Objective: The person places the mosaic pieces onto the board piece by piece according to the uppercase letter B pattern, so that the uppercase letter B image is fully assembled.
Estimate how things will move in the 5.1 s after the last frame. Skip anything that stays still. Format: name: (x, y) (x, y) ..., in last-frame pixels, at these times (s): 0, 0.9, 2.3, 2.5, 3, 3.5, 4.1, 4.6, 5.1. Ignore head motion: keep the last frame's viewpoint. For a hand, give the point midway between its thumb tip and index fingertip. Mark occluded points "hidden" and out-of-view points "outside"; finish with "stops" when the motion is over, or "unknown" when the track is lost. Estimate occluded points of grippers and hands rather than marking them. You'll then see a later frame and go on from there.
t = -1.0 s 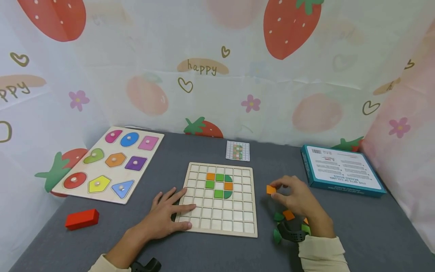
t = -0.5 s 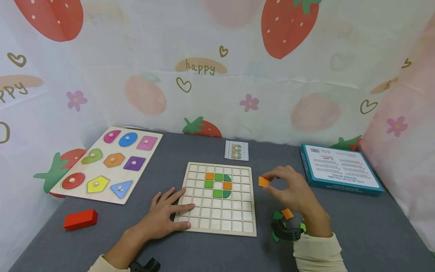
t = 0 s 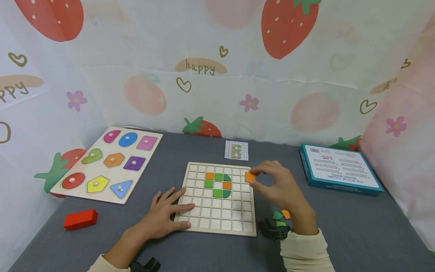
orange square tile: (250, 178) (223, 175) hidden (208, 191) stops
right hand: (245, 175) (220, 173) unknown

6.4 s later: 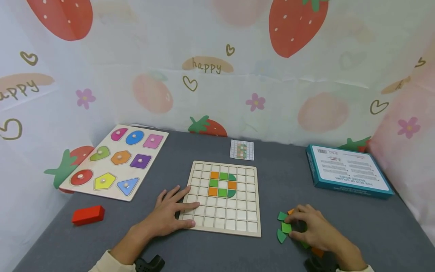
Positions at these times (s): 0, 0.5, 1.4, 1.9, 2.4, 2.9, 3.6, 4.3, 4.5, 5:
light green square tile: (286, 227) (290, 220) (279, 198) (262, 187) (244, 184) (228, 184) (215, 192) (212, 200) stops
right hand: (278, 223) (281, 214) (272, 194) (257, 185) (240, 182) (226, 182) (213, 190) (212, 196) stops

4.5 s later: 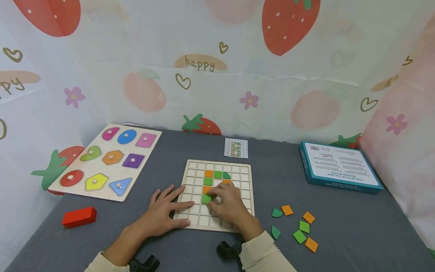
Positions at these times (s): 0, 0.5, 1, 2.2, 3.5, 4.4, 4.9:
orange square tile: (287, 210) (287, 210) (287, 210) (287, 210) (287, 210) (290, 203) (285, 197)
right hand: (206, 194) (204, 195) (209, 189) (266, 191) (278, 204) (280, 199) (276, 193)

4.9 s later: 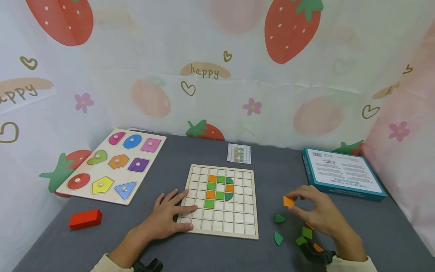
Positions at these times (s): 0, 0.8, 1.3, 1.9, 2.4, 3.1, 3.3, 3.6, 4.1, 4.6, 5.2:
orange square tile: (288, 202) (270, 193) (254, 190) (233, 193) (224, 199) (219, 204) stops
right hand: (279, 197) (262, 190) (247, 188) (228, 189) (220, 195) (216, 200) (216, 199) (217, 198) (232, 192) (255, 192) (268, 205)

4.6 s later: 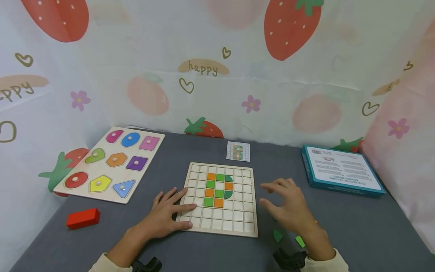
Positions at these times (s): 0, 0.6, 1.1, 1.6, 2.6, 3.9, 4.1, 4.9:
dark green quarter-circle tile: (278, 217) (278, 217) (279, 216) (277, 213) (282, 203) (245, 191) (241, 191) (231, 201)
right hand: (254, 190) (267, 203) (268, 210) (268, 207) (271, 198) (237, 187) (233, 187) (224, 196)

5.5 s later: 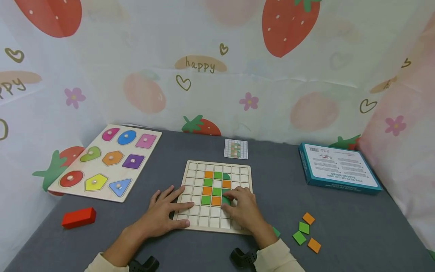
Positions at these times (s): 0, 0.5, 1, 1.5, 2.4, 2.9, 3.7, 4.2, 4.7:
orange square tile: (309, 218) (309, 218) (309, 218) (309, 218) (309, 218) (309, 218) (311, 209) (311, 204) (307, 196)
right hand: (220, 196) (223, 194) (237, 188) (267, 189) (297, 203) (296, 212) (299, 204) (299, 200) (295, 192)

